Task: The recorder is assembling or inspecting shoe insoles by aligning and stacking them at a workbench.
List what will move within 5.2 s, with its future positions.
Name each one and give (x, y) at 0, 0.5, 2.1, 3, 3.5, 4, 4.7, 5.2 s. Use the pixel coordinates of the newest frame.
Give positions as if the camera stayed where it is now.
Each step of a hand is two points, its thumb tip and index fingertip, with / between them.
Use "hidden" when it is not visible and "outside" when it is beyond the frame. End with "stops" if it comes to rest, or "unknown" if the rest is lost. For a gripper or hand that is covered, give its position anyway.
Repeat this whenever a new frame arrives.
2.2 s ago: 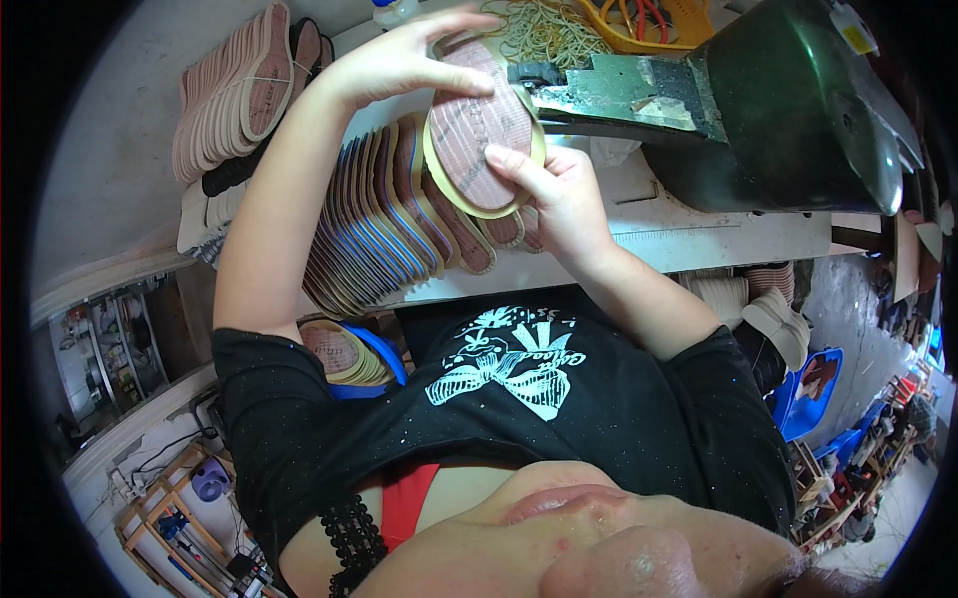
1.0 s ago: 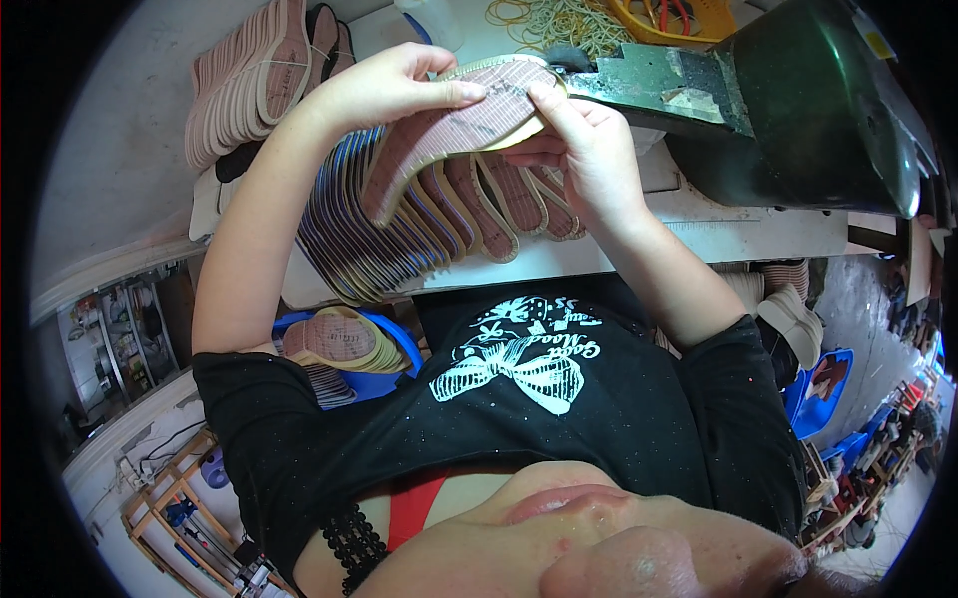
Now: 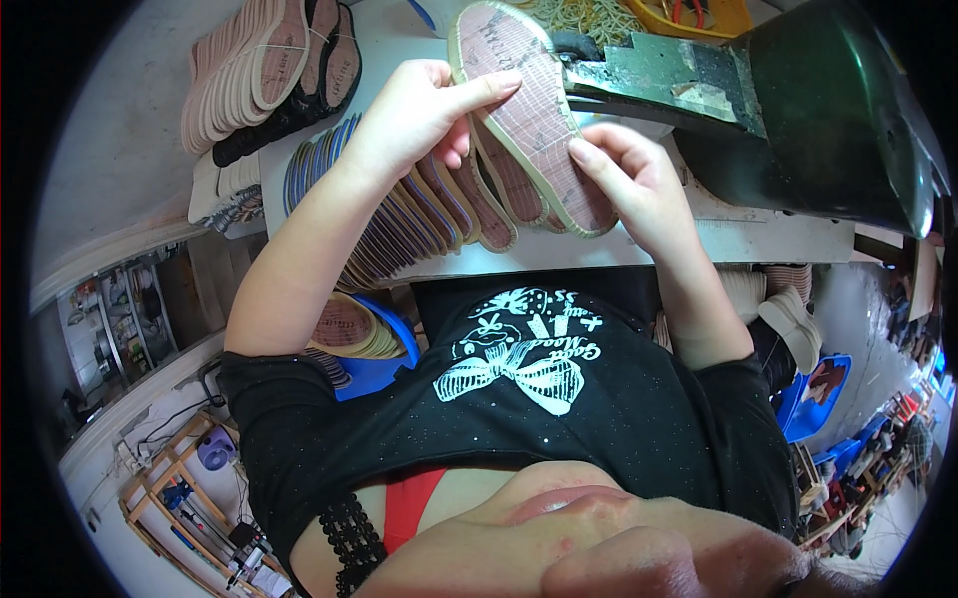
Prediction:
pink insole with tan edging: (531, 123) (496, 116) hidden hidden hidden (471, 178) stops
pink insole with tan edging: hidden hidden (421, 244) (484, 247) (479, 195) (532, 115) (535, 74) (510, 75)
left hand: (515, 85)/(482, 119) (461, 43)/(444, 83) (362, 221)/(386, 181) (494, 226)/(452, 132) (461, 145)/(429, 113) (493, 22)/(490, 19) outside/(484, 6) (518, 64)/(518, 32)
right hand: (583, 144)/(567, 147) (530, 150)/(525, 173) (482, 276)/(481, 261) (514, 261)/(504, 235) (503, 203)/(505, 199) (563, 160)/(546, 166) (553, 114)/(527, 125) (540, 86)/(508, 88)

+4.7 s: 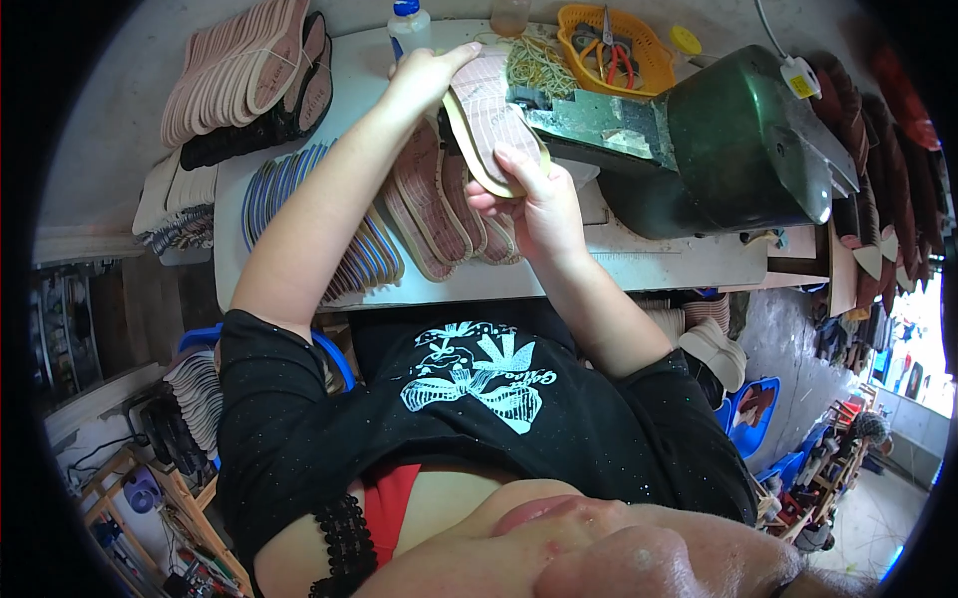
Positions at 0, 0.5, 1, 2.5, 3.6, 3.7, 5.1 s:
pink insole with tan edging: (491, 120) (475, 119) (455, 113) (469, 160) (461, 120) (462, 117) (478, 178)
left hand: (475, 48)/(455, 58) (483, 108)/(484, 82) (481, 104)/(469, 104) (475, 110)/(447, 103) (473, 103)/(470, 87) (474, 102)/(471, 86) (469, 157)/(426, 160)
right hand: (507, 150)/(482, 159) (501, 125)/(472, 126) (507, 118)/(468, 123) (498, 130)/(482, 134) (487, 147)/(461, 151) (483, 147)/(458, 150) (495, 174)/(486, 173)

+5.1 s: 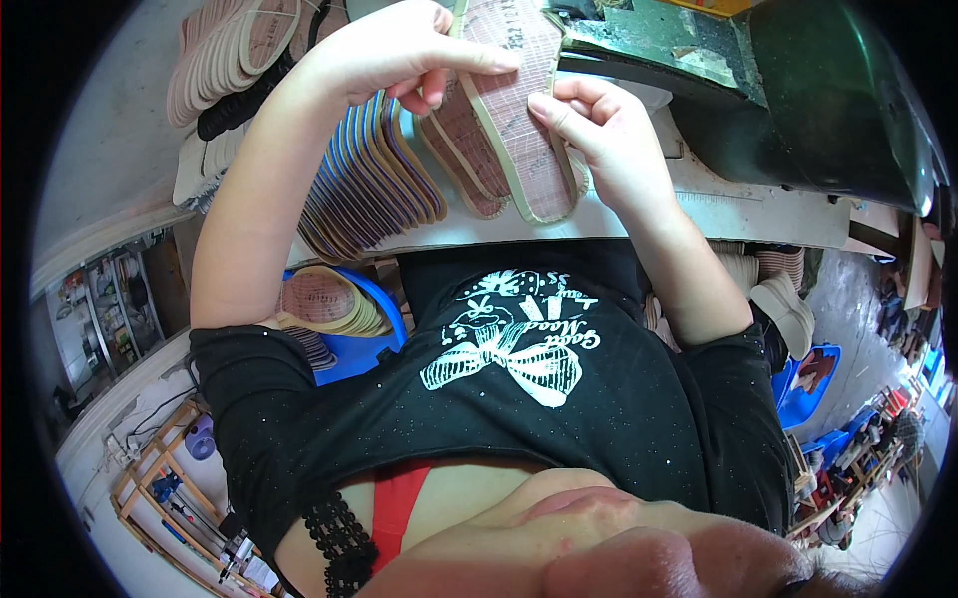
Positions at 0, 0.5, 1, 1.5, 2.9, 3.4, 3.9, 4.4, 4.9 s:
pink insole with tan edging: (521, 105) (543, 78) (445, 127) (460, 144) stops
pink insole with tan edging: hidden hidden hidden (408, 131) (464, 188) (445, 145) (460, 142) (523, 80) (550, 48)
left hand: (502, 82)/(451, 89) (524, 9)/(486, 29) (348, 98)/(323, 84) (405, 167)/(371, 131) (464, 186)/(434, 94) (459, 144)/(377, 126) (427, 111)/(394, 97) outside/(487, 5) outside
right hand: (539, 100)/(529, 99) (583, 124)/(567, 136) (491, 190)/(500, 174) (437, 197)/(450, 191) (483, 219)/(488, 211) (486, 180)/(491, 175) (483, 183)/(487, 179) (552, 129)/(536, 135) (563, 126)/(537, 134)

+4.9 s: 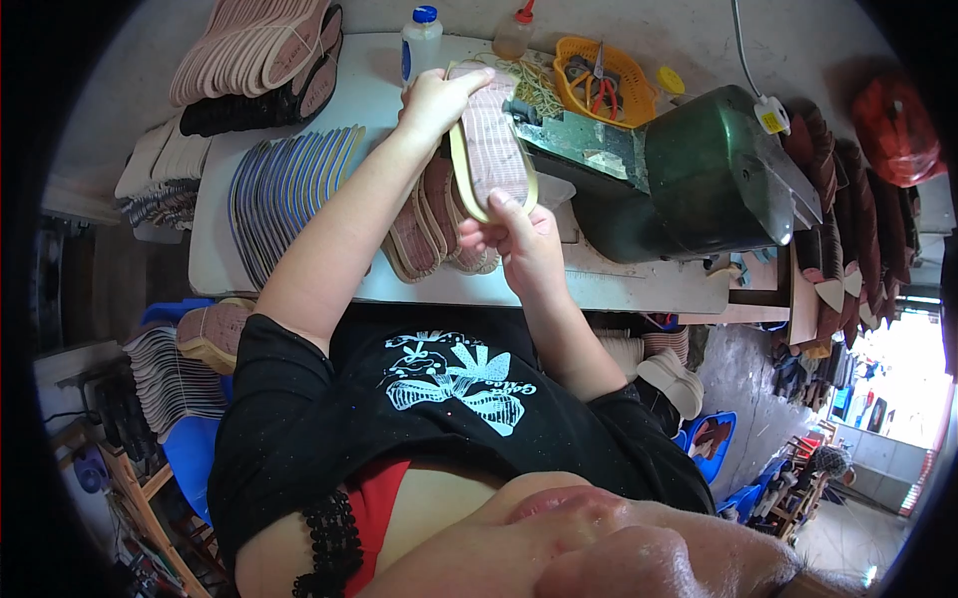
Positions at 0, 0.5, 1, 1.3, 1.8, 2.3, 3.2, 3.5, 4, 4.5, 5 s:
pink insole with tan edging: (491, 142) (479, 119) (458, 115) (435, 115) (423, 171) (472, 174) (467, 129) (459, 115) (433, 112) (408, 133) (408, 145)
left hand: (487, 75)/(473, 86) (490, 62)/(469, 27) (476, 112)/(462, 104) (476, 112)/(449, 108) (490, 119)/(449, 132) (498, 102)/(433, 110) (481, 89)/(460, 57) (469, 105)/(479, 81) (458, 105)/(428, 95) (453, 122)/(413, 112) (454, 114)/(428, 125)
right hand: (494, 200)/(471, 206) (496, 138)/(468, 142) (503, 118)/(466, 128) (504, 117)/(469, 123) (497, 127)/(482, 131) (472, 196)/(460, 191) (463, 159)/(447, 154) (481, 132)/(455, 131) (492, 128)/(466, 122) (496, 124)/(468, 128) (490, 116)/(461, 132)

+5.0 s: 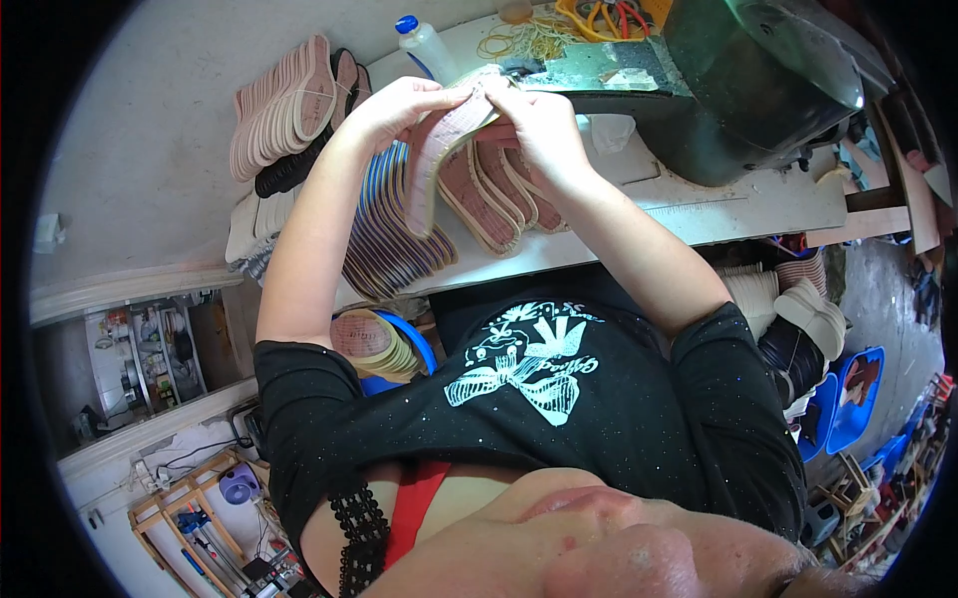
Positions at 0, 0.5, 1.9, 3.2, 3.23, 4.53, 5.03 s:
pink insole with tan edging: (445, 138) (497, 150) (429, 185) stops
pink insole with tan edging: hidden hidden (419, 188) (450, 215) (451, 212) (489, 235) (493, 191)
left hand: (469, 96)/(456, 114) (489, 99)/(472, 142) (426, 204)/(387, 182) (424, 215)/(394, 195) (411, 216)/(386, 196) (475, 199)/(482, 154) (440, 144)/(436, 130)
right hand: (495, 85)/(481, 109) (493, 131)/(492, 132) (450, 234)/(460, 226) (474, 229)/(466, 182) (481, 233)/(472, 183) (505, 238)/(492, 215) (503, 187)/(498, 184)

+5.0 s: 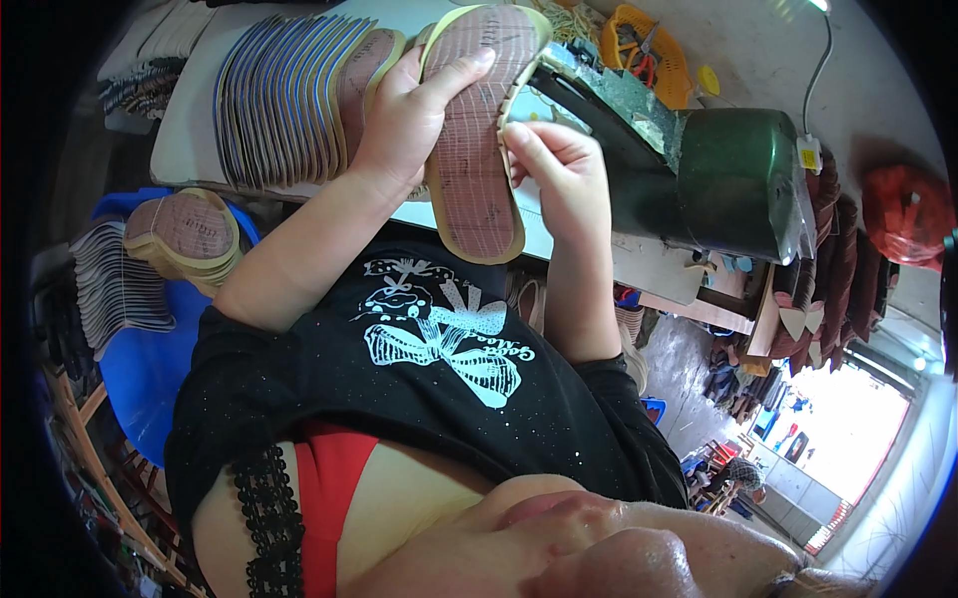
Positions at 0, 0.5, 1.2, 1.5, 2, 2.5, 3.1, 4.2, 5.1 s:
pink insole with tan edging: (474, 135) (520, 90) (537, 61) (534, 45) (490, 32) (467, 104) (516, 85) (519, 38) (440, 56)
left hand: (485, 59)/(474, 39) (529, 14)/(524, 17) outside (546, 39)/(556, 25) (534, 38)/(500, 23) (556, 53)/(506, 63) (569, 57)/(530, 40) (539, 35)/(516, 9) (512, 45)/(475, 42)
right hand: (506, 142)/(489, 132) (532, 134)/(499, 143) (559, 92)/(525, 83) (557, 66)/(526, 58) (573, 56)/(531, 51) (548, 75)/(530, 79) (548, 73)/(529, 80) (565, 62)/(529, 57) (560, 62)/(533, 56)

